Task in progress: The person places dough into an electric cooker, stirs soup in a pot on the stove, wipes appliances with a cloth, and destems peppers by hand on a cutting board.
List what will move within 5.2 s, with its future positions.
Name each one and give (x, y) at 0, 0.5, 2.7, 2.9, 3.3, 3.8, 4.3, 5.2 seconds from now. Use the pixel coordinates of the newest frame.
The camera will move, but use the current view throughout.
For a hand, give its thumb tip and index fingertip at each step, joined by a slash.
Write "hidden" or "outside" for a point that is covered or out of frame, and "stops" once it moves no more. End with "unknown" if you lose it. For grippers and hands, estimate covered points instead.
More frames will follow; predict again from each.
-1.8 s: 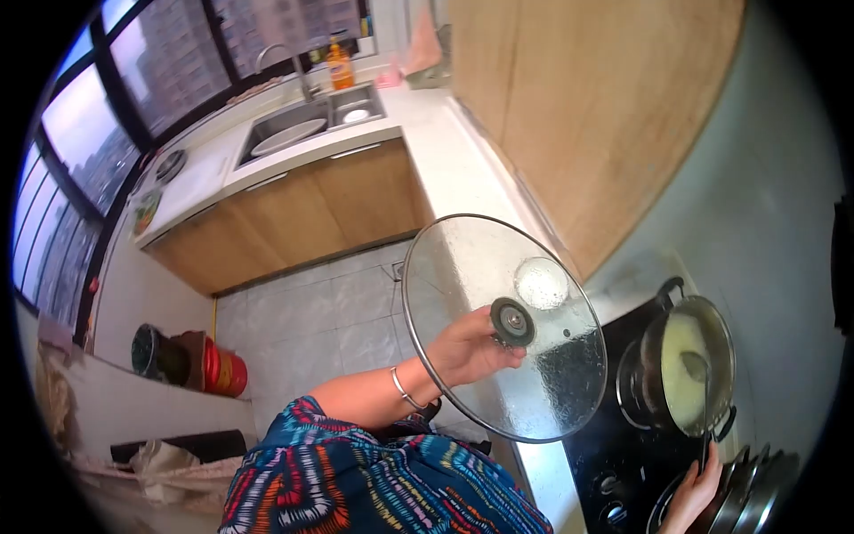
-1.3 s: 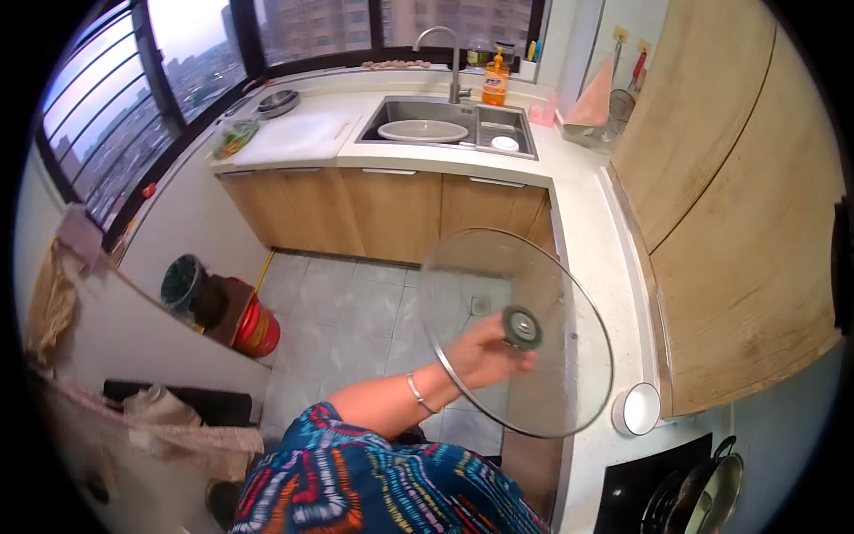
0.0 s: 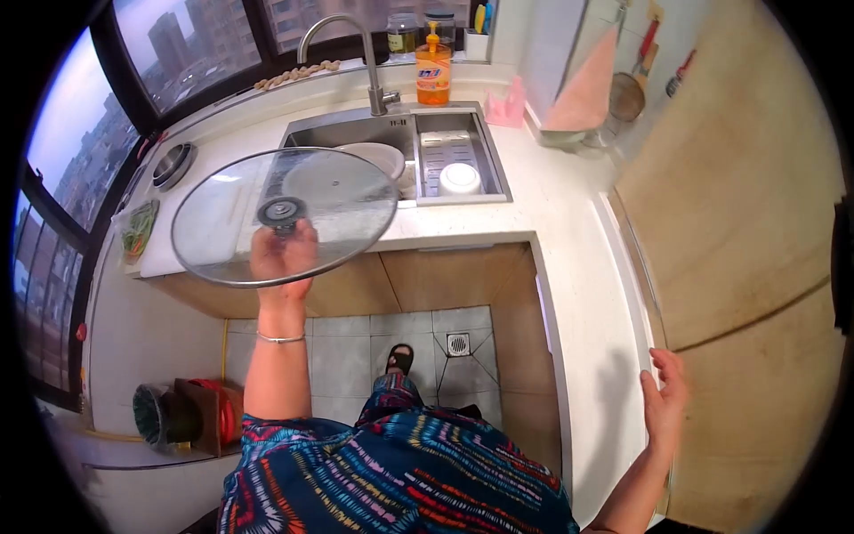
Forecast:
glass pot lid with black knob: (284, 216) (266, 143) hidden (485, 197) (485, 197) hidden hidden hidden
white bowl with dark rim: (459, 178) (453, 180) (581, 485) outside outside outside outside hidden
left hand: (269, 227)/(280, 208) (301, 174)/(311, 168) (540, 222)/(551, 201) (536, 421)/(551, 395) outside outside unknown
right hand: (644, 375)/(652, 350) (465, 191)/(471, 158) (584, 533)/(596, 496) outside outside outside unknown

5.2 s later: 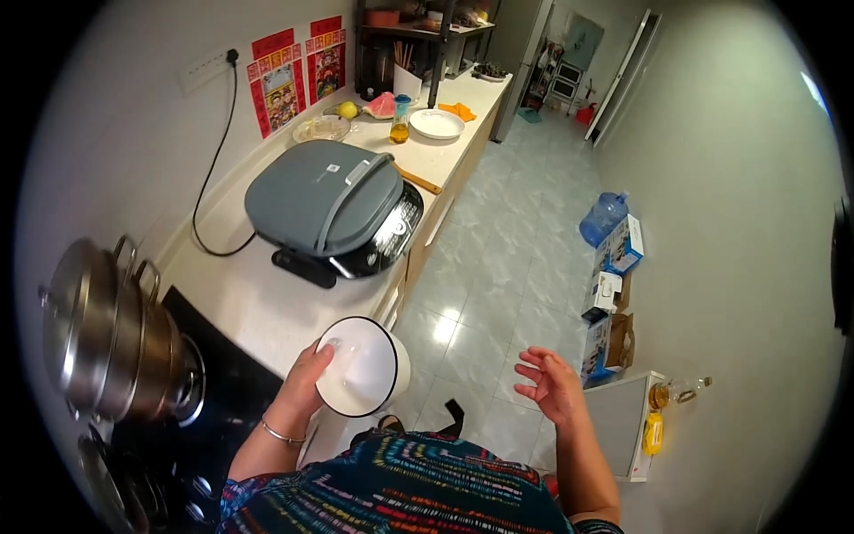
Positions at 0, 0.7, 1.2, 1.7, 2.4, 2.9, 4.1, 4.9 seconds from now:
white bowl with dark rim: (360, 367) (322, 231) (360, 237) (358, 428) outside outside outside outside
orange cloth: (456, 111) (456, 111) (461, 111) (431, 163) (296, 460) (143, 434) outside (99, 483)
left hand: (328, 348)/(345, 338) (331, 227)/(302, 223) (359, 238)/(352, 246) (370, 458)/(355, 435) outside unknown
right hand: (547, 359)/(533, 351) (498, 131)/(494, 135) (468, 119)/(465, 123) (480, 145)/(469, 148) (284, 460)/(257, 448) (135, 442)/(123, 422) outside unknown

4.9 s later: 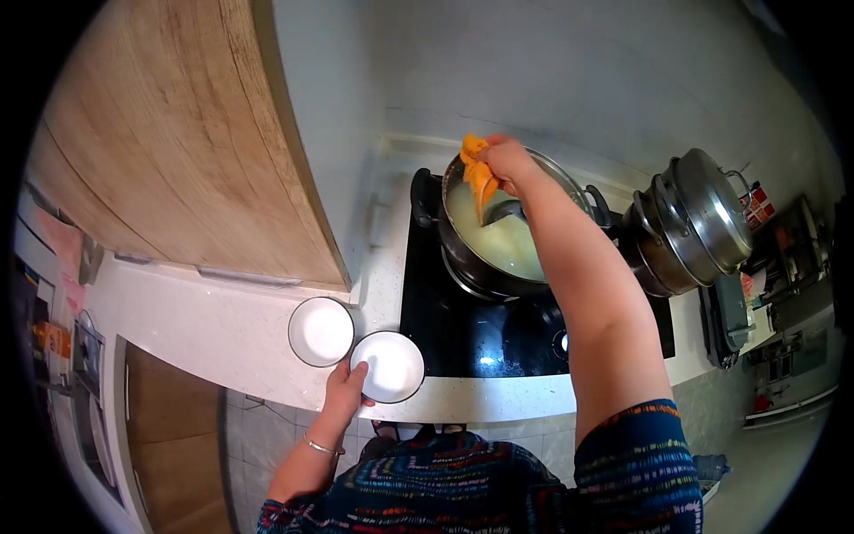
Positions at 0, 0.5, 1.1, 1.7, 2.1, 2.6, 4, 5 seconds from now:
ladle with black handle: (511, 210) (511, 210) (511, 210) (511, 210) (511, 210) (511, 210) (515, 224) (488, 245)
orange cloth: (478, 174) (486, 231) (523, 171) (547, 157) (551, 167) (600, 243) (609, 248) (586, 292)
left hand: (364, 363)/(365, 356) (359, 365)/(361, 359) (356, 368)/(358, 362) (355, 368)/(357, 359) (356, 369)/(357, 361) (356, 369)/(357, 359) (565, 279)/(583, 262) (499, 317)/(526, 296)
right hand: (473, 154)/(473, 146) (478, 222)/(458, 212) (512, 152)/(526, 155) (530, 153)/(525, 144) (554, 159)/(547, 153) (580, 229)/(584, 222) (600, 226)/(594, 223) (591, 287)/(596, 276)

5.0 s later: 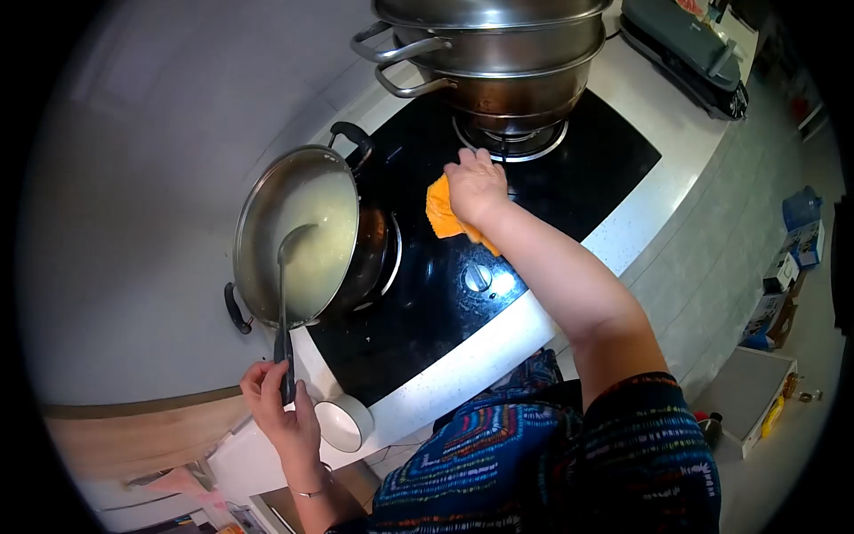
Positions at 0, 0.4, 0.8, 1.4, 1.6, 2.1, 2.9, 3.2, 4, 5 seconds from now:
ladle with black handle: (283, 307) (281, 304) (282, 304) (278, 318) (280, 327) (280, 327) (280, 324) (283, 317) (305, 224) (323, 275)
orange cloth: (450, 211) (442, 210) (344, 168) (397, 205) (399, 249) (351, 358) (298, 418) (298, 418) (317, 388) (297, 468)
left hand: (295, 388)/(284, 367) (294, 391)/(281, 366) (291, 394)/(279, 367) (295, 398)/(269, 374) (288, 428)/(254, 410) (300, 481)/(280, 472) (342, 434)/(345, 428) (332, 439)/(343, 437) (359, 395)/(330, 375) (298, 468)/(280, 447)
right hand: (452, 200)/(452, 179) (428, 189)/(418, 183) (360, 166)/(343, 162) (410, 214)/(398, 210) (412, 249)/(403, 243) (345, 357)/(342, 335) (313, 401)/(281, 389) (295, 383)/(274, 377) (312, 264)/(302, 250) (373, 345)/(338, 330)

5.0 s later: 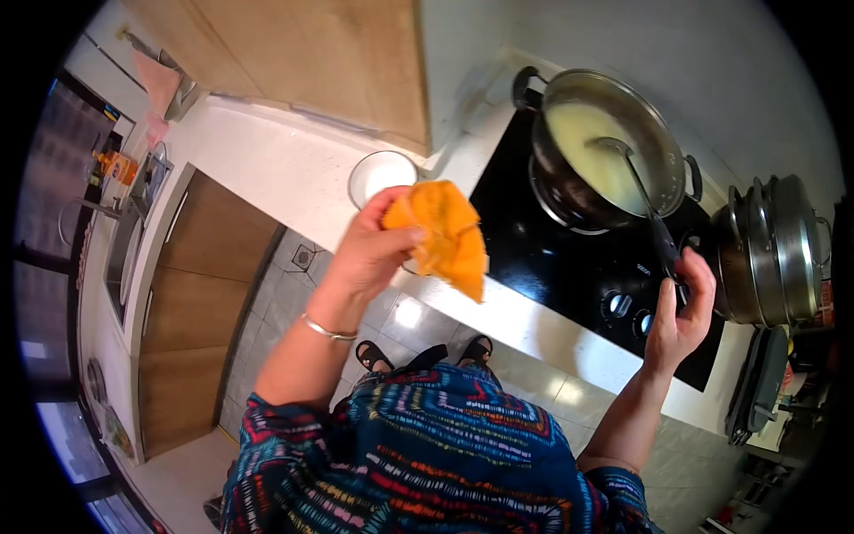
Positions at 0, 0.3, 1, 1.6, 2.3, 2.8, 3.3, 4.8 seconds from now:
glass pot lid with black knob: (156, 170) (156, 170) (156, 170) (156, 170) (156, 170) (156, 170) (160, 170) (563, 161)
ladle with black handle: (646, 203) (607, 191) hidden hidden hidden hidden hidden (632, 233)
white bowl with dark rim: (382, 179) (382, 179) (382, 182) (290, 149) stops
orange cloth: (442, 236) (230, 256) (159, 294) (132, 267) (101, 286) (117, 273) hidden hidden
left hand: (420, 232)/(418, 192) (222, 252)/(228, 222) (153, 297)/(153, 279) (121, 272)/(123, 259) (95, 290)/(96, 286) (108, 256)/(107, 256) (160, 173)/(158, 169) (582, 94)/(589, 66)
right hand: (658, 281)/(677, 256) (594, 249)/(605, 219) (376, 218)/(379, 207) (294, 180)/(286, 176) (199, 199)/(189, 184) (179, 210)/(170, 197) (203, 252)/(201, 239) (543, 382)/(584, 379)

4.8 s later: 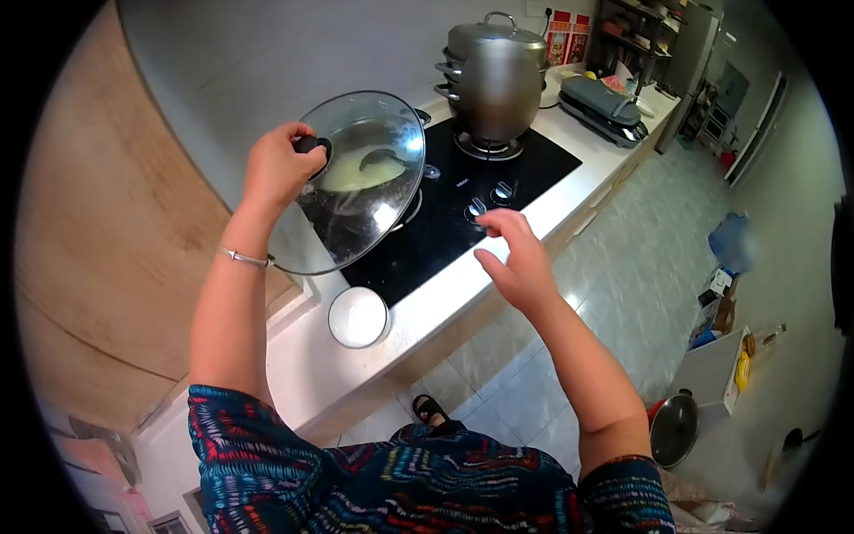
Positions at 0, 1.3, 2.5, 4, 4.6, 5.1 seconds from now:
glass pot lid with black knob: (344, 180) (366, 134) (371, 142) hidden hidden hidden
ladle with black handle: (404, 164) (436, 118) (425, 142) hidden hidden hidden
white bowl with dark rim: (359, 318) (359, 318) (359, 318) (217, 432) hidden hidden
left hand: (318, 151)/(307, 139) (357, 121)/(341, 119) (313, 179)/(283, 182) outside outside unknown
right hand: (479, 255)/(484, 224) (476, 111)/(470, 102) (501, 156)/(497, 139) (219, 424)/(208, 420) unknown

